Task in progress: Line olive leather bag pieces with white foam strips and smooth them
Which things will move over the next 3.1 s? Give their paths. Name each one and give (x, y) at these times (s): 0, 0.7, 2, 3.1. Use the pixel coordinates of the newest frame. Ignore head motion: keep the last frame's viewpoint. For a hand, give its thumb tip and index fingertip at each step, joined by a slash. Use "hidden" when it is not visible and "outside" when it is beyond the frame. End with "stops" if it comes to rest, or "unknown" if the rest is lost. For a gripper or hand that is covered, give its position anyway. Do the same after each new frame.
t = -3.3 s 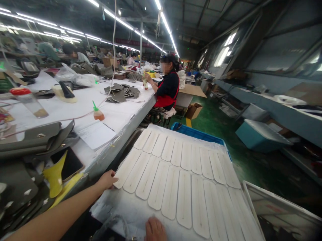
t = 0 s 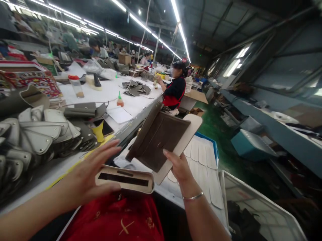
olive leather bag shell with beige slotted base: (125, 181) (125, 181) (113, 181) (121, 176)
white strip with attached olive pocket: (165, 142) (136, 155) (111, 177) (121, 177)
left hand: (117, 185)/(121, 151) (115, 166)/(118, 157) (92, 171)/(96, 164) (112, 196)/(127, 182)
right hand: (163, 149)/(162, 142) (146, 161)/(154, 143) (120, 191)/(117, 167) (154, 177)/(152, 171)

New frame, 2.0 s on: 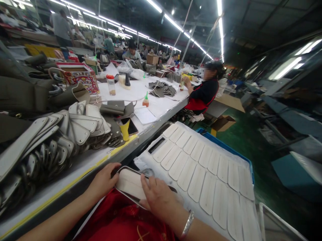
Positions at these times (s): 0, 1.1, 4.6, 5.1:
olive leather bag shell with beige slotted base: (137, 192) (145, 188) (149, 191) (142, 188)
white strip with attached olive pocket: (134, 184) (143, 186) (148, 188) (140, 186)
left hand: (117, 173)/(121, 166) (132, 204)/(149, 194) (123, 173)/(115, 181) unknown
right hand: (141, 203)/(141, 176) (179, 198)/(175, 187) unknown

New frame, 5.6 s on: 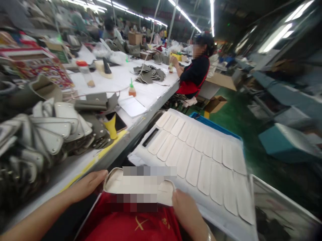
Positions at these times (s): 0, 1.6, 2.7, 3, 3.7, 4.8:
olive leather bag shell with beige slotted base: (139, 190) (140, 192) (134, 190) (132, 190) (131, 191) (130, 190)
white strip with attached olive pocket: (139, 187) (139, 188) (134, 188) (132, 188) stops

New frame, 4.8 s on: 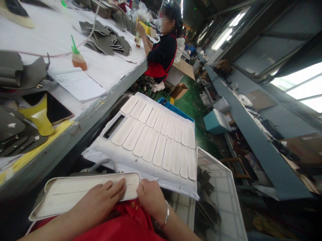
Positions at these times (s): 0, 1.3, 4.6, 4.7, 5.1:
olive leather bag shell with beige slotted base: (85, 197) (96, 195) (78, 186) (83, 191) (87, 194)
white strip with attached olive pocket: (85, 194) (96, 194) (80, 189) (84, 194) (87, 198)
left hand: (114, 206)/(126, 188) (77, 175)/(66, 183) (59, 194)/(78, 173) (58, 193)/(77, 175) (96, 212)/(107, 201)
right hand: (140, 185)/(140, 191) (133, 194)/(136, 203) unknown

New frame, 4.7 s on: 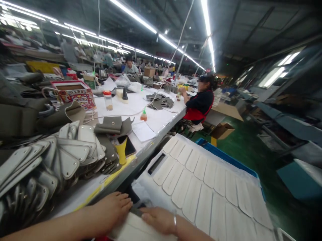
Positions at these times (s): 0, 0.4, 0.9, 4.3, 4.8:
olive leather bag shell with beige slotted base: (137, 224) (140, 230) (141, 232) (139, 229) (137, 229)
white strip with attached olive pocket: (137, 229) (140, 235) (140, 238) (139, 228) (137, 229)
left hand: (123, 217)/(134, 205) outside outside (112, 198)/(118, 191) (123, 166)/(127, 167)
right hand: (144, 213)/(137, 214) outside outside (111, 220)/outside unknown

